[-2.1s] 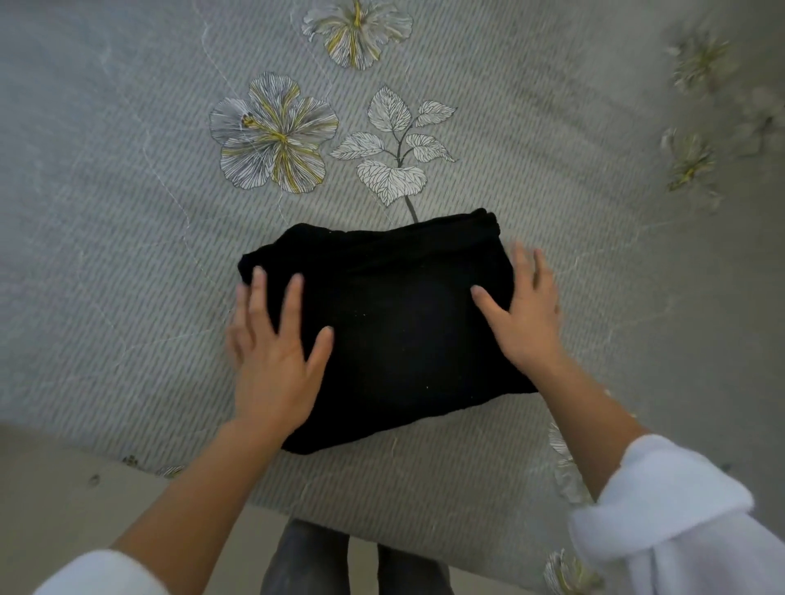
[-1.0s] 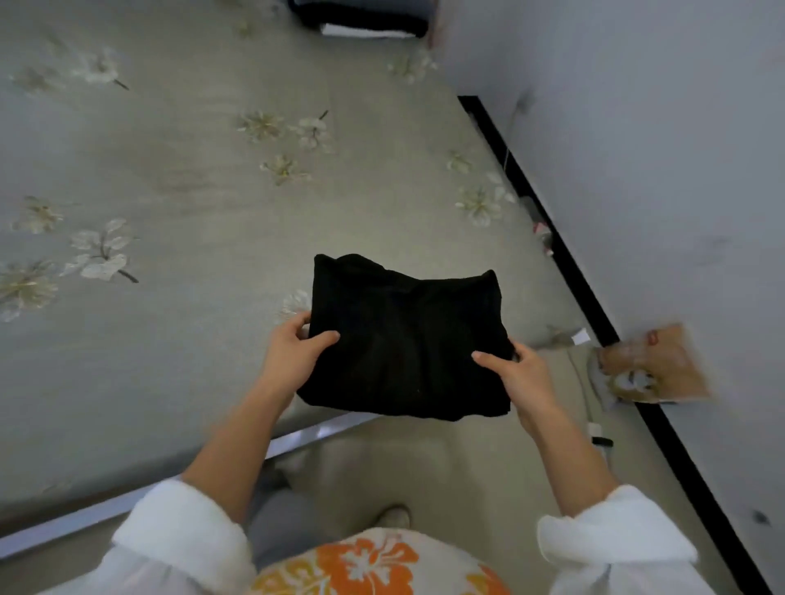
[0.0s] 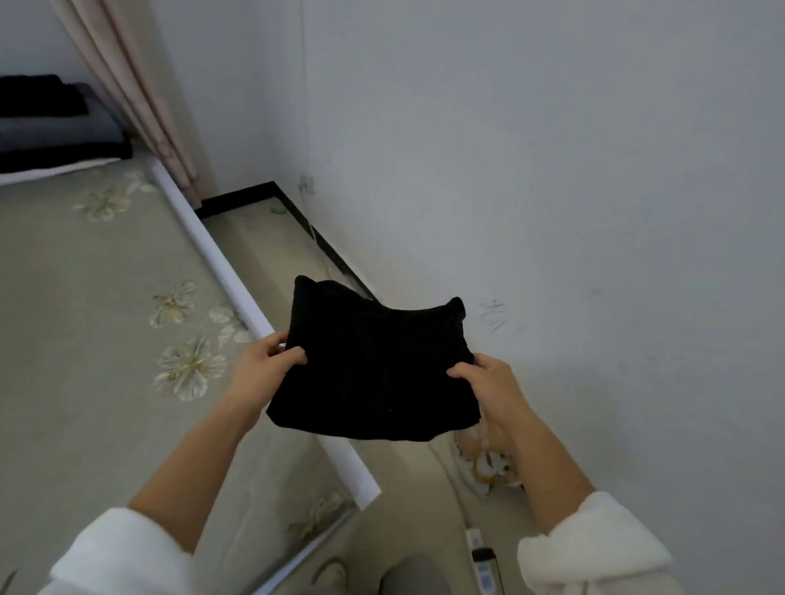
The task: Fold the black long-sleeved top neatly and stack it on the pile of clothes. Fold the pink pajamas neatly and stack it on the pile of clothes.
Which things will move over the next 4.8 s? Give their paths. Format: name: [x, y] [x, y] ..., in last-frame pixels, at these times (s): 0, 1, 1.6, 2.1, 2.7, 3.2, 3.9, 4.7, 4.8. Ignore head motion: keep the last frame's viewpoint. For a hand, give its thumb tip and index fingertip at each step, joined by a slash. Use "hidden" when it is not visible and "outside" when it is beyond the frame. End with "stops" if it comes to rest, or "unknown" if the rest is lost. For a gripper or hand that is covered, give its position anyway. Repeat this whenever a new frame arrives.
black long-sleeved top: [375, 366] [286, 166] [140, 73] [4, 4] outside outside [2, 20] hidden hidden
left hand: [304, 355]/[309, 336] [239, 195]/[228, 190] [102, 103]/[90, 96] outside outside outside [43, 100]/[18, 110] [212, 297]/[198, 330] [256, 344]/[243, 382]
right hand: [448, 371]/[444, 370] [316, 167]/[310, 172] [181, 85]/[178, 89] [63, 31]/[56, 27] [38, 67]/[50, 60] [52, 102]/[35, 99] [81, 87]/[65, 88] [177, 279]/[142, 301] [209, 327]/[172, 354]

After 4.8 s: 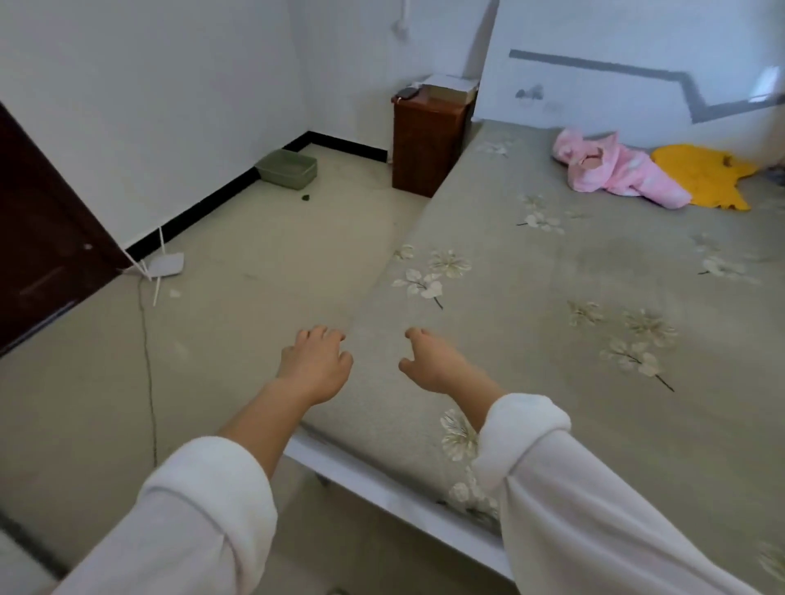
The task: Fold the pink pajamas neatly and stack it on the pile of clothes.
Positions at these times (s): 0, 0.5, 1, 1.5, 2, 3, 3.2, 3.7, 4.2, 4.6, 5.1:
pink hooded pajama top: [613, 169] [613, 169] [613, 169] [613, 169] [613, 169] [613, 169] [613, 169] [613, 169] [583, 164] [536, 150] [521, 177]
left hand: [345, 346]/[341, 329] [176, 263]/[177, 253] [204, 171]/[209, 166] [273, 106]/[282, 105] [385, 91]/[393, 91] [502, 95]/[507, 100] [519, 112]/[523, 117] [555, 152]/[571, 142] [554, 145]/[555, 145] [514, 139]/[515, 134] [517, 145]/[522, 148]
right hand: [401, 358]/[409, 336] [239, 270]/[261, 258] [244, 189]/[262, 183] [305, 131]/[319, 132] [403, 109]/[417, 111] [505, 111]/[515, 119] [526, 128]/[535, 136] [568, 173]/[583, 168] [553, 163]/[566, 163] [493, 135]/[495, 137] [542, 164]/[535, 177]

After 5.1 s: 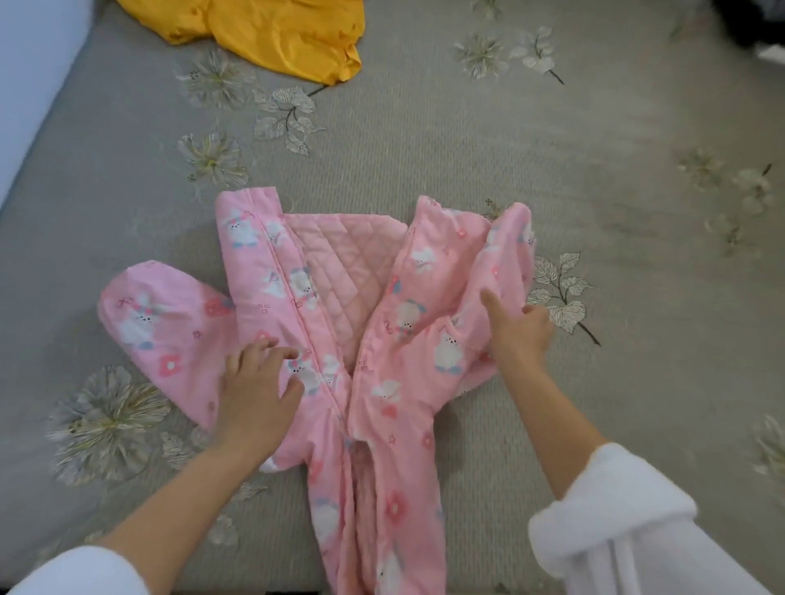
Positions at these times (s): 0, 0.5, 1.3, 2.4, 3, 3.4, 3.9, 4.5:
pink hooded pajama top: [353, 343] [380, 332] [375, 353] [399, 299] stops
left hand: [291, 377]/[293, 358] [416, 359]/[422, 342] [289, 299]/[290, 300] [385, 303]/[374, 267] [445, 364]/[438, 324] [432, 373]/[434, 332] [415, 375]/[425, 339] [215, 302]/[206, 305]
right hand: [483, 290]/[515, 308] [574, 390]/[577, 393] [474, 276]/[484, 278] [419, 312]/[425, 282] [548, 342]/[551, 341] [439, 297]/[442, 270] [449, 321]/[446, 277] [377, 345]/[389, 301]

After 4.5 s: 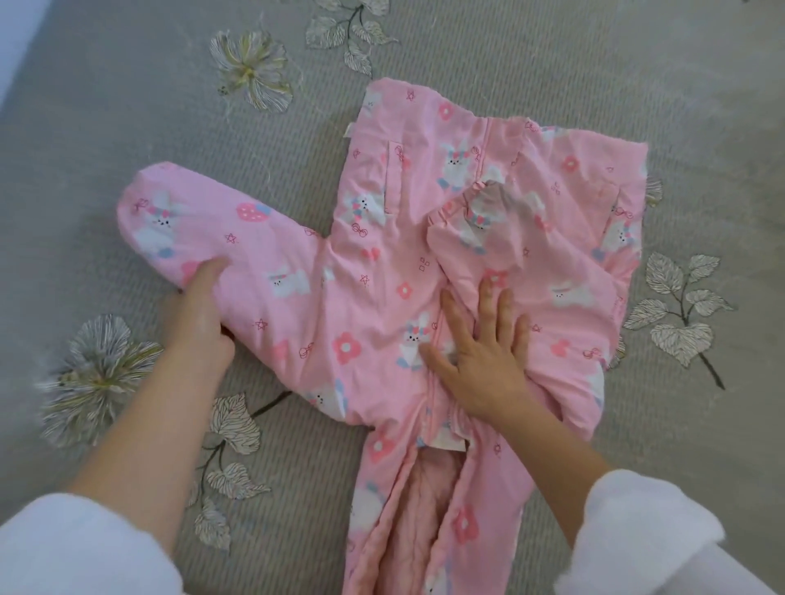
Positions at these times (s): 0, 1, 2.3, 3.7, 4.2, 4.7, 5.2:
pink hooded pajama top: [460, 282] [475, 295] [524, 377] [478, 338] [508, 437] [516, 418] [496, 403]
left hand: [230, 258]/[221, 259] [438, 360]/[458, 312] [515, 430]/[531, 357] [486, 357]/[482, 294] [488, 417]/[490, 392] [441, 338]/[436, 267] [444, 385]/[426, 329]
right hand: [425, 342]/[449, 288] [517, 367]/[514, 309] [603, 428]/[625, 365] [508, 507]/[493, 418] [581, 547]/[529, 527] [580, 378]/[595, 357] [563, 391]/[573, 337]

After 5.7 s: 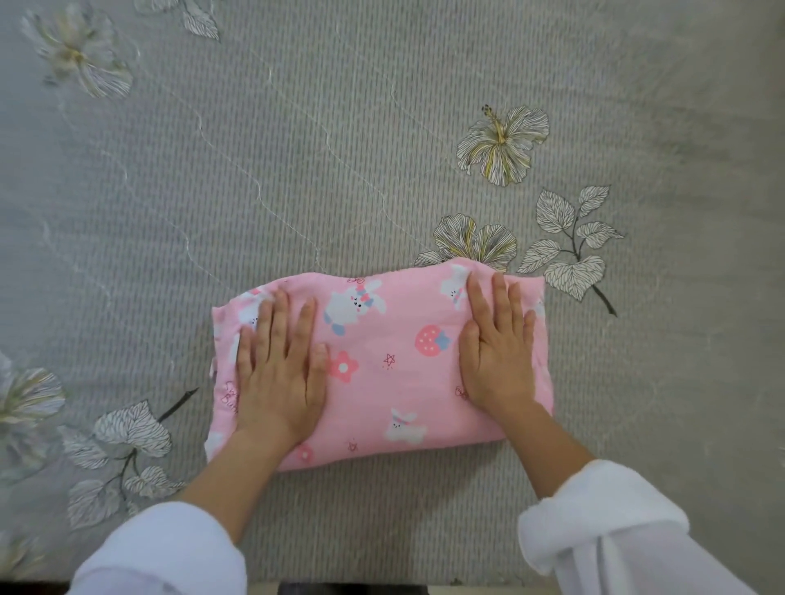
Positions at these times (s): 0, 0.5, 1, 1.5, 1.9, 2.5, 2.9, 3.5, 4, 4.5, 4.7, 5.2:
pink hooded pajama top: [383, 366] [385, 372] [513, 586] outside outside outside outside outside outside outside outside outside
left hand: [318, 345]/[303, 296] [270, 377]/[223, 366] [333, 519]/[279, 489] outside outside outside outside outside outside outside outside outside
right hand: [471, 323]/[477, 274] [498, 351]/[532, 354] outside outside outside outside outside outside outside outside outside outside

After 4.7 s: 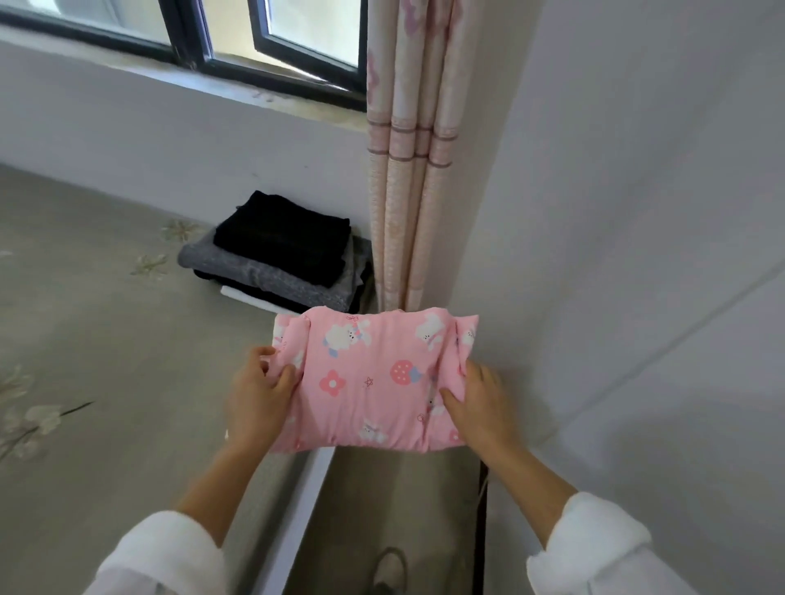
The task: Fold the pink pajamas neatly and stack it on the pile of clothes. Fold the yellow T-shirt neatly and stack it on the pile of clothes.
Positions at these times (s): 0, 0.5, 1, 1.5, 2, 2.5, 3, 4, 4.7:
pink hooded pajama top: [370, 380] [305, 255] [276, 199] [276, 209] [277, 235] [286, 220] [286, 220] hidden hidden
left hand: [291, 365]/[275, 353] [238, 241]/[229, 234] [218, 166]/[216, 161] [262, 195]/[253, 188] [261, 223]/[249, 218] [250, 216]/[239, 209] [207, 369]/[184, 366] unknown
right hand: [443, 381]/[461, 369] [361, 254]/[375, 245] [322, 219]/[337, 218] [286, 212]/[285, 193] [285, 237]/[286, 222] [294, 229]/[295, 215] [253, 332]/[244, 309] unknown

